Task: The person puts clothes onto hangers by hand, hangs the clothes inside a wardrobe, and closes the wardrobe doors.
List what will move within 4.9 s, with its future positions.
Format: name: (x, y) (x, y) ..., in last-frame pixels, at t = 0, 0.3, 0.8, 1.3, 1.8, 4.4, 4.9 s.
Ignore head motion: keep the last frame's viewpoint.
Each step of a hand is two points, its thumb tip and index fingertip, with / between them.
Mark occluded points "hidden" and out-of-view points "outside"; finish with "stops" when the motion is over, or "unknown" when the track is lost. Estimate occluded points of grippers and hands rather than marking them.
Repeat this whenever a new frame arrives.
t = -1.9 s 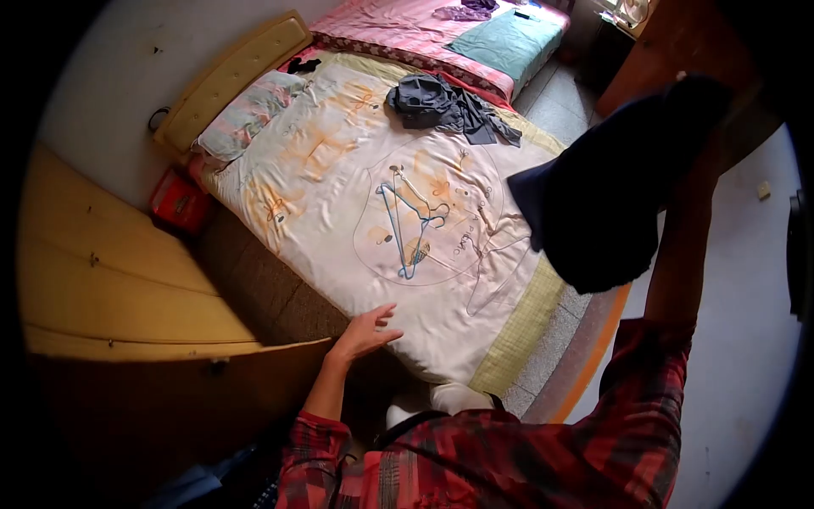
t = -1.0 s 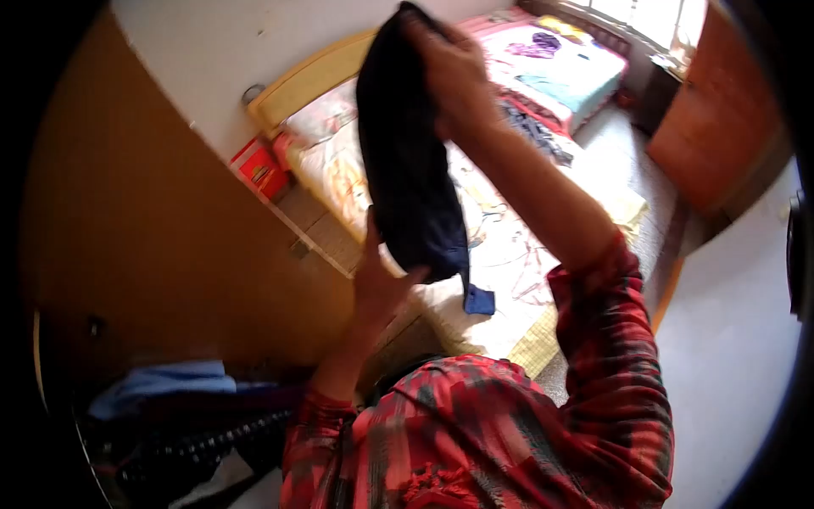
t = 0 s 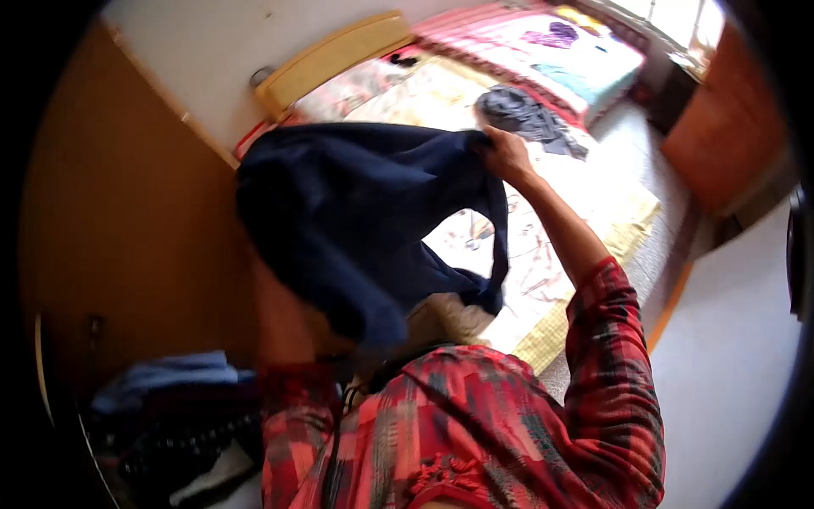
navy blue pants: (356, 210) (357, 239) (327, 208) (285, 256) (264, 287) (289, 331) (340, 270)
left hand: (275, 183)/(274, 154) (274, 185)/(281, 160) (275, 205)/(257, 198) (156, 229)/(153, 217) (148, 290)/(149, 273) (185, 322)/(199, 333) (324, 260)/(326, 264)
right hand: (477, 145)/(480, 137) (416, 200)/(417, 197) (361, 243)/(372, 204) (410, 146)/(391, 141) (254, 210)/(259, 204) (377, 281)/(360, 279) (476, 239)/(474, 245)

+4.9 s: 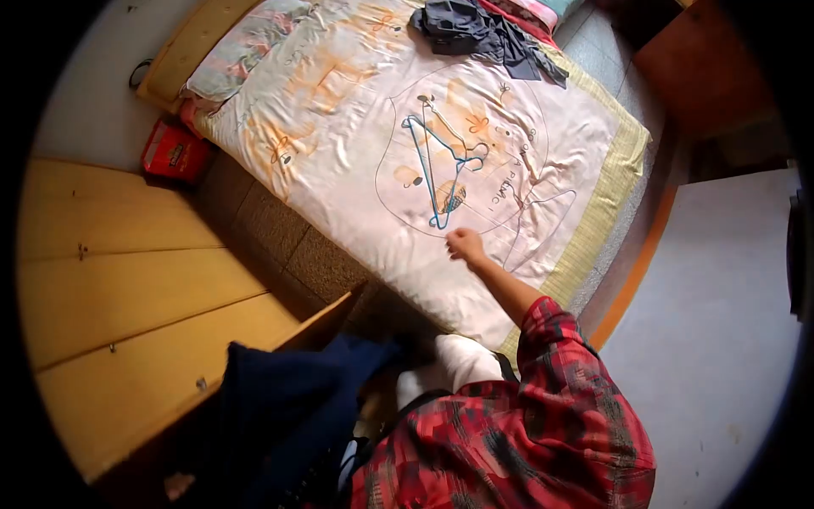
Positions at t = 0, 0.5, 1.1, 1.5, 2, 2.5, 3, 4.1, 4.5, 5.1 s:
navy blue pants: (293, 407) (314, 327) (301, 340) (275, 419) outside outside outside outside outside outside
white wire hanger: (443, 153) (443, 153) (462, 149) (477, 183) outside outside outside outside outside outside
left hand: (269, 410)/(273, 402) (347, 311)/(349, 311) (305, 346)/(305, 338) outside/(205, 477) outside outside outside outside outside outside
right hand: (446, 234)/(445, 240) (464, 158)/(467, 162) (479, 153)/(478, 152) (512, 172)/(509, 169) unknown

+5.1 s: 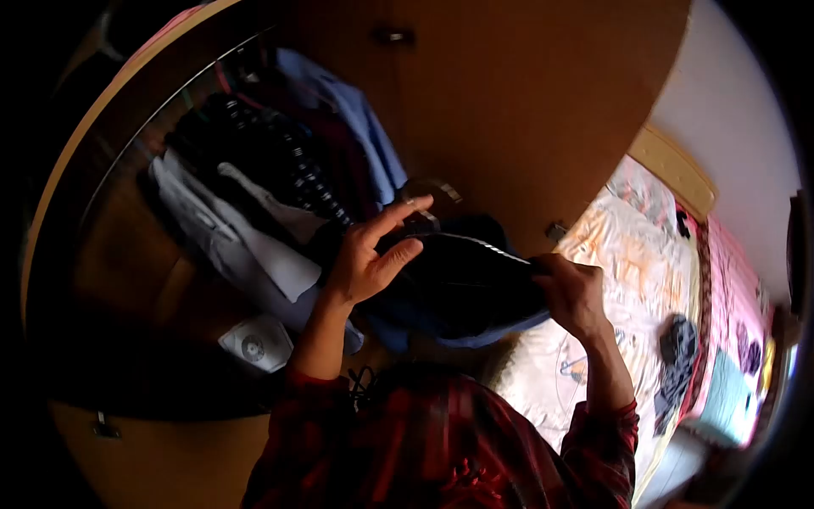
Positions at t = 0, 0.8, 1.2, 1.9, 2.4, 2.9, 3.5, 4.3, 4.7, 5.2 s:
navy blue pants: (458, 290) (357, 367) (258, 434) (174, 321) (169, 250) (192, 267) hidden hidden hidden hidden
white wire hanger: (452, 242) (305, 316) (206, 410) (111, 247) (138, 179) (136, 195) hidden hidden hidden hidden
left hand: (423, 238)/(426, 211) (261, 444)/(277, 421) outside/(238, 499) (146, 269)/(146, 266) (172, 200)/(169, 200) (173, 205)/(173, 207) (340, 249)/(340, 235) (535, 367)/(540, 362) (572, 357)/(576, 352) (607, 367)/(600, 367)
right hand: (542, 278)/(541, 258) (392, 264)/(390, 260) (238, 339)/(224, 328) (340, 282)/(332, 279) (381, 257)/(379, 257) (383, 264)/(380, 263) (455, 324)/(458, 321) (519, 410)/(516, 410) (565, 420)/(562, 420) (628, 422)/(623, 424)

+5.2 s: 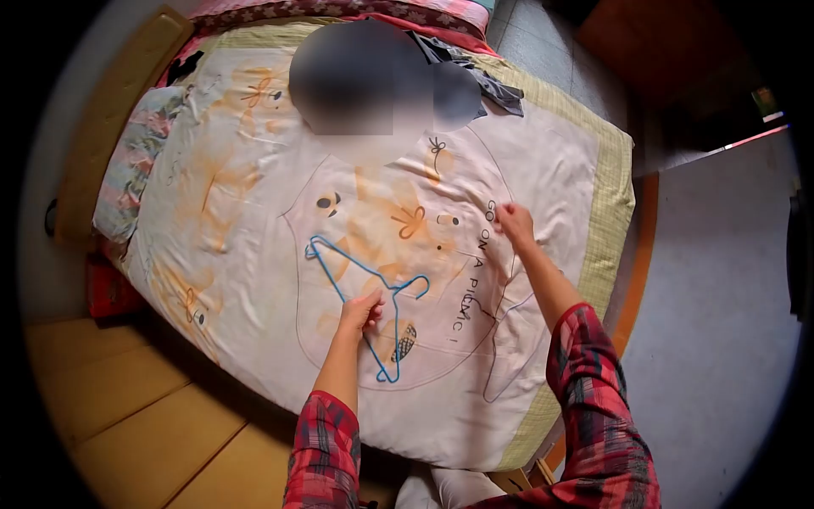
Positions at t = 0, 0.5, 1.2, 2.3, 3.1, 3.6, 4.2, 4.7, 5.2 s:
dark grey trousers: (426, 64) (426, 64) (396, 70) outside hidden hidden hidden hidden hidden
light grey garment: (500, 93) (500, 93) (500, 93) (458, 260) (479, 465) stops
left hand: (379, 289)/(380, 304) (376, 280)/(378, 297) (376, 279)/(378, 298) (435, 408)/(450, 391) unknown
right hand: (496, 206)/(496, 212) (481, 109)/(502, 92) (452, 117)/(453, 113) outside outside outside outside outside unknown

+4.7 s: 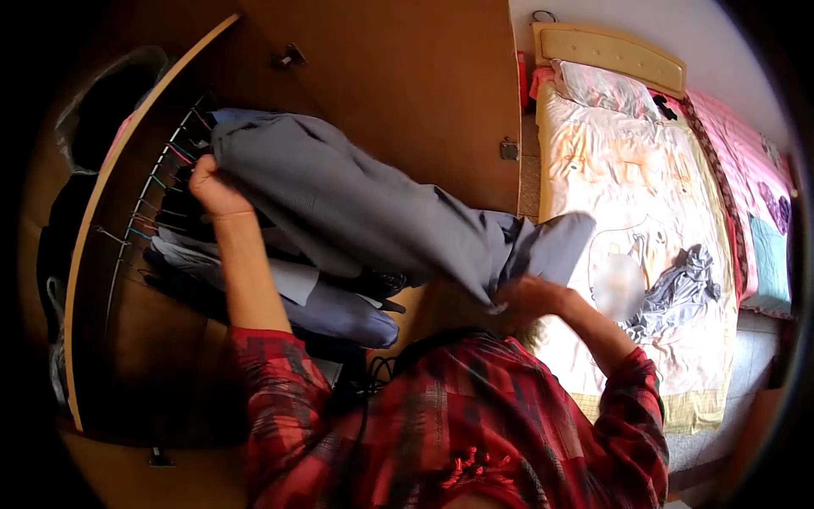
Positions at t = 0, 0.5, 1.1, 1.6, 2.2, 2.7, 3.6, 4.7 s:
dark grey trousers: (382, 216) (317, 251) (386, 247) (421, 227) (445, 247) (429, 232) (440, 261) (558, 254)
left hand: (213, 160)/(226, 135) (199, 158)/(207, 127) (218, 212)/(225, 202) (288, 244)/(285, 214) (408, 206)/(428, 179) (357, 233)/(373, 198) (386, 275)/(395, 257) (533, 241)/(527, 257)
right hand: (509, 314)/(494, 302) (408, 258)/(412, 234) (477, 135)/(463, 138) (464, 128)/(454, 139) (467, 245)/(465, 226) (509, 168)/(506, 180) (510, 256)/(511, 246) (619, 290)/(617, 294)

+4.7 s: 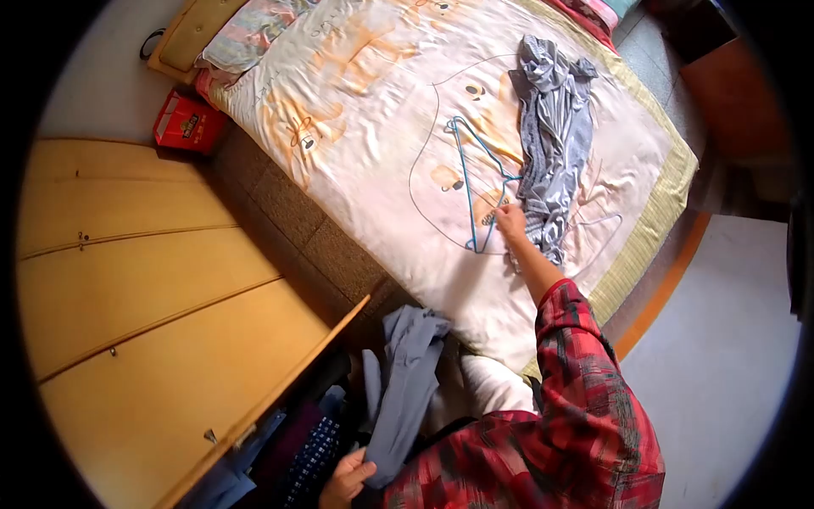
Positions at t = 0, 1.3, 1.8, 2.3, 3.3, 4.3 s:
blue plastic hanger: (481, 181) (418, 495) outside outside outside outside
dark grey trousers: (404, 388) outside outside outside outside outside
left hand: (374, 462)/(388, 450) outside outside outside outside outside
right hand: (495, 210)/(495, 212) (478, 491)/(476, 478) outside outside outside unknown

